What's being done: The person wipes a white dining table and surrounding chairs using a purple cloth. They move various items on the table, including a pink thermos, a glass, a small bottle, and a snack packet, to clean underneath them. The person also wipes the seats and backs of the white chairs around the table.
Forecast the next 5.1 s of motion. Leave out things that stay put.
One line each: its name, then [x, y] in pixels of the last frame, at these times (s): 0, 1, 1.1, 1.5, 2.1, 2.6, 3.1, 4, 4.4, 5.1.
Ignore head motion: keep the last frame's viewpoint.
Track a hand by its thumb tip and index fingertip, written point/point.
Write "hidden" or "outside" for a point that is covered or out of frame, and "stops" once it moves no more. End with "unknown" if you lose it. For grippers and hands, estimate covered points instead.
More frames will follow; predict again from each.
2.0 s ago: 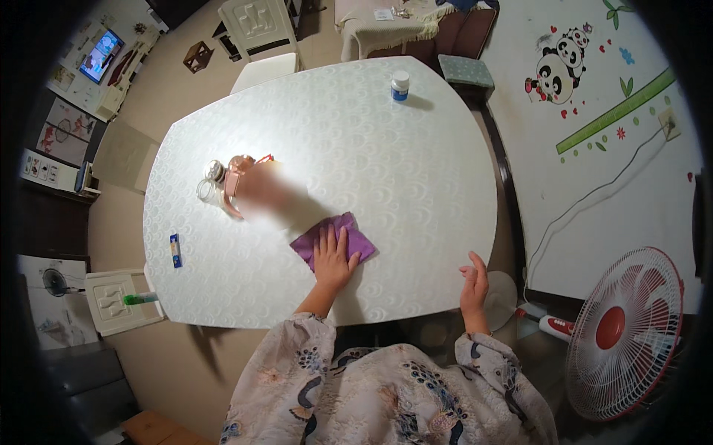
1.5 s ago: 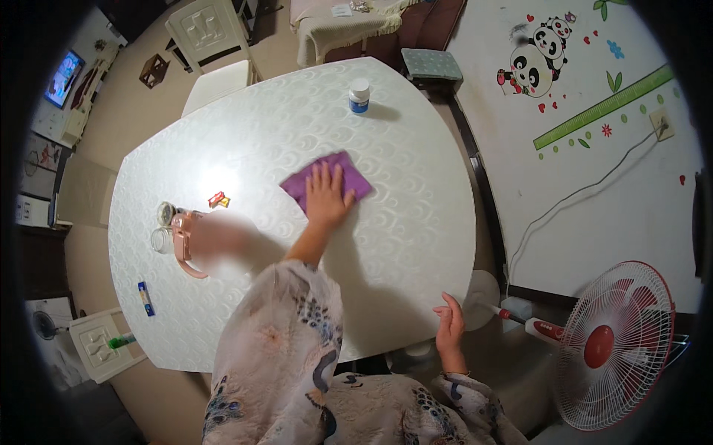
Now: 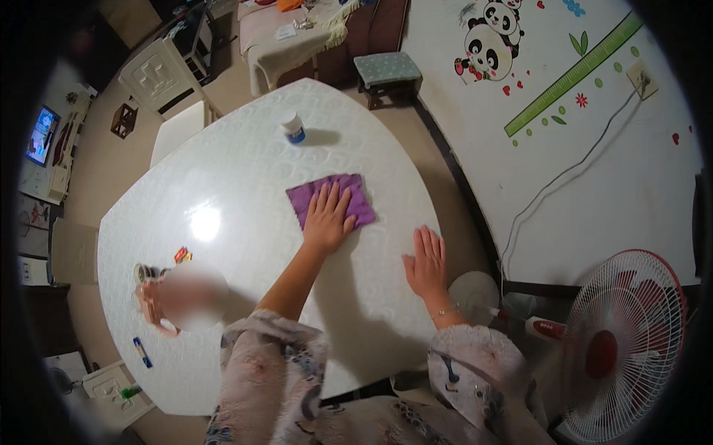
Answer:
purple cloth: [331, 201] [359, 164] [370, 161] [413, 220] [406, 212] [364, 126] [368, 126] [431, 326] [430, 249] [365, 121]
left hand: [354, 218]/[346, 191] [383, 176]/[379, 152] [394, 176]/[392, 153] [435, 243]/[438, 224] [287, 269]/[273, 247] [299, 283]/[283, 257] [297, 281]/[282, 254] [291, 265]/[278, 240] [294, 272]/[279, 246] [296, 280]/[281, 252]
right hand: [406, 256]/[419, 231] [520, 220]/[502, 200] [533, 223]/[512, 200] [529, 234]/[507, 216] [387, 204]/[408, 180] [354, 116]/[364, 109] [362, 115]/[374, 118] [432, 317]/[440, 320] [427, 237]/[442, 236] [355, 112]/[369, 114]

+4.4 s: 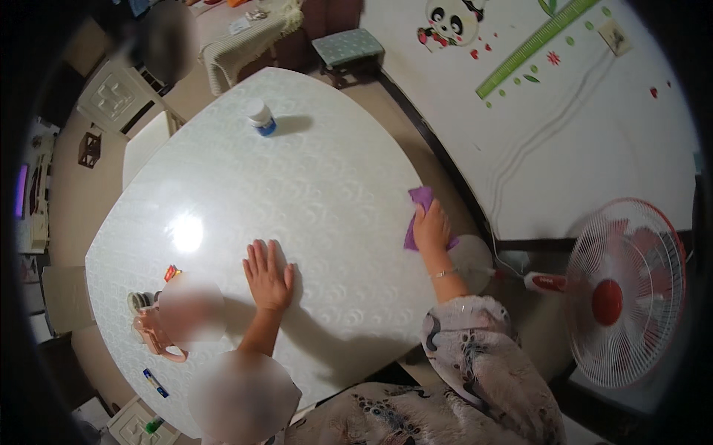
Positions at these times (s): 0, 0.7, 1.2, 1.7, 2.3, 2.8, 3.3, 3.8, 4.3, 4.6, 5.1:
purple cloth: [422, 219] [336, 101] [431, 244] [408, 341] [450, 334] [433, 280] [426, 230] [369, 133] [273, 80] [257, 75] [315, 86]
left hand: [289, 266]/[270, 242] [293, 274]/[273, 248] [286, 263]/[267, 239] [290, 273]/[274, 251] [313, 317]/[299, 295] [318, 320]/[305, 299] [321, 318]/[310, 294] [289, 232]/[275, 209] [294, 232]/[273, 207] stops
right hand: [417, 208]/[432, 204] [326, 93]/[340, 92] [428, 233]/[437, 240] [425, 327]/[412, 321] [482, 324]/[465, 311] [428, 293]/[446, 280] [423, 238]/[441, 224] [375, 137]/[386, 120] [285, 82]/[291, 70] [265, 77]/[271, 70] [322, 93]/[332, 90]

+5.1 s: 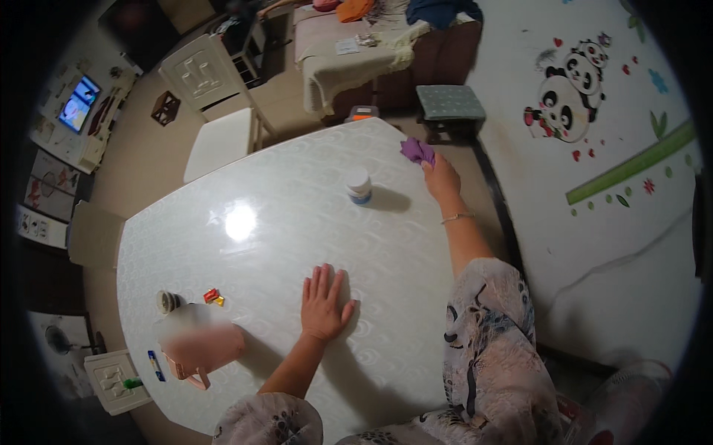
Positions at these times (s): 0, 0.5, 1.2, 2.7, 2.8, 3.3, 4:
purple cloth: [418, 152] [488, 366] outside [409, 427] outside outside outside
left hand: [353, 302]/[339, 271] [334, 328]/[336, 302] [326, 399]/[325, 384] [296, 409]/[282, 396] [290, 413]/[276, 401] [279, 410]/[265, 397] [279, 415]/[270, 402]
right hand: [423, 164]/[433, 163] [481, 344]/[491, 342] [470, 436]/[455, 426] [424, 374]/[438, 357] [369, 414]/[371, 399] [368, 392]/[374, 375] [229, 372]/[217, 365]

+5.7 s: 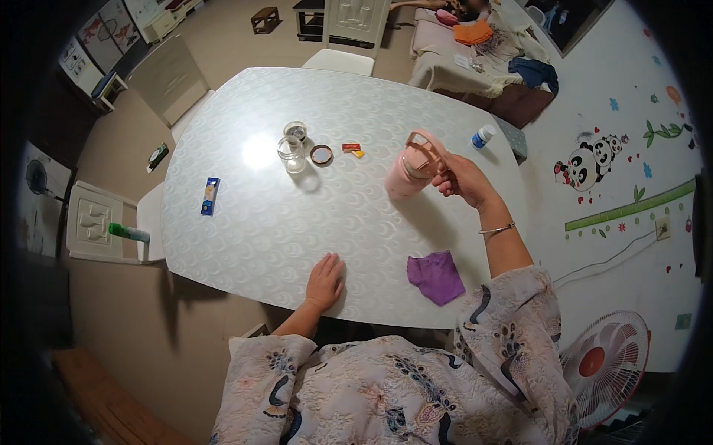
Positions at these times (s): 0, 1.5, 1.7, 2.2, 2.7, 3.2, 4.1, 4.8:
purple cloth: [436, 277] [479, 280] [483, 280] [448, 247] [431, 154] [400, 150] [385, 223] [384, 299]
pink thermos: [412, 168] [493, 192] stops
left hand: [339, 282]/[342, 262] [439, 291]/[443, 270] [432, 289]/[436, 267] [400, 267]/[395, 241] [412, 179]/[408, 157] [384, 184]/[380, 162] [360, 233]/[348, 208] [350, 307]/[341, 282]
right hand: [445, 149]/[440, 168] [523, 188]/[514, 191] [525, 192]/[518, 192] [478, 282]/[483, 275] [460, 276]/[478, 263] [458, 275]/[478, 264] [450, 277]/[466, 263] [467, 285]/[480, 273]

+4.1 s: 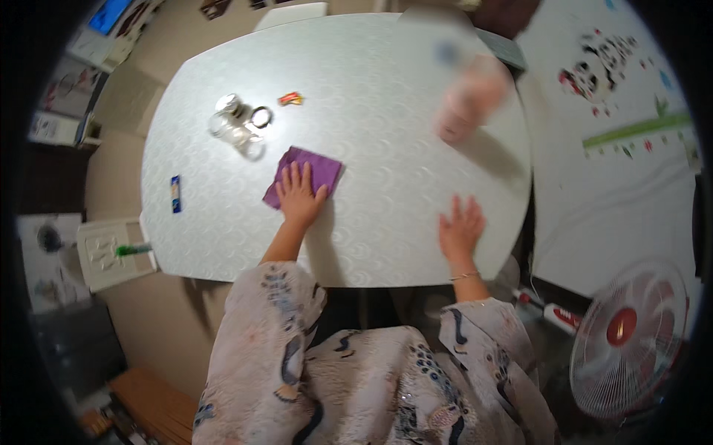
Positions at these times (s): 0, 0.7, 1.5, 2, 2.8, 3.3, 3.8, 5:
purple cloth: [303, 179] [309, 257] [411, 181] [384, 258] [402, 253] [306, 264] [259, 268] [227, 208]
left hand: [323, 187]/[305, 164] [328, 271]/[312, 245] [424, 207]/[424, 176] [390, 280]/[395, 254] [414, 281]/[420, 252] [312, 280]/[315, 261] [272, 281]/[263, 256] [247, 205]/[226, 191]
right hand: [441, 219]/[458, 199] [464, 226]/[479, 208] [557, 269]/[539, 249] [542, 263]/[523, 247] [513, 223]/[487, 215] [493, 219]/[467, 211] [507, 210]/[481, 204] [467, 212]/[447, 211]

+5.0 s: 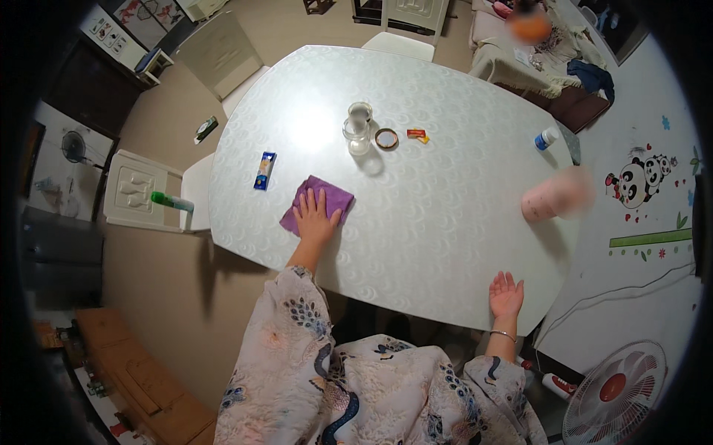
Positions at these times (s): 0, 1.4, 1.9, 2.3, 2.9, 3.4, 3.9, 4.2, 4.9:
purple cloth: [316, 207] [317, 231] [335, 174] [365, 179] [412, 179] [348, 204] [320, 229] [245, 232] [241, 189]
clear drinking glass: [356, 136] [361, 142] [503, 182] [497, 182] stops
blue snack packet: [264, 170] [264, 170] [264, 170] [264, 170] [264, 170] [264, 170] [264, 170] [264, 170] [338, 177]
left hand: [338, 212]/[320, 190] [335, 247]/[324, 221] [353, 186]/[341, 163] [383, 191]/[376, 167] [429, 198]/[426, 172] [364, 215]/[356, 190] [331, 242]/[325, 217] [262, 243]/[250, 223] [254, 195]/[245, 176]
right hand: [523, 279]/[507, 274] [351, 155]/[373, 132] [486, 185]/[516, 179] [492, 214]/[519, 210] [476, 248]/[491, 235] [453, 245]/[460, 233] [428, 236]/[429, 228] [321, 192]/[319, 184] [344, 193]/[352, 189]

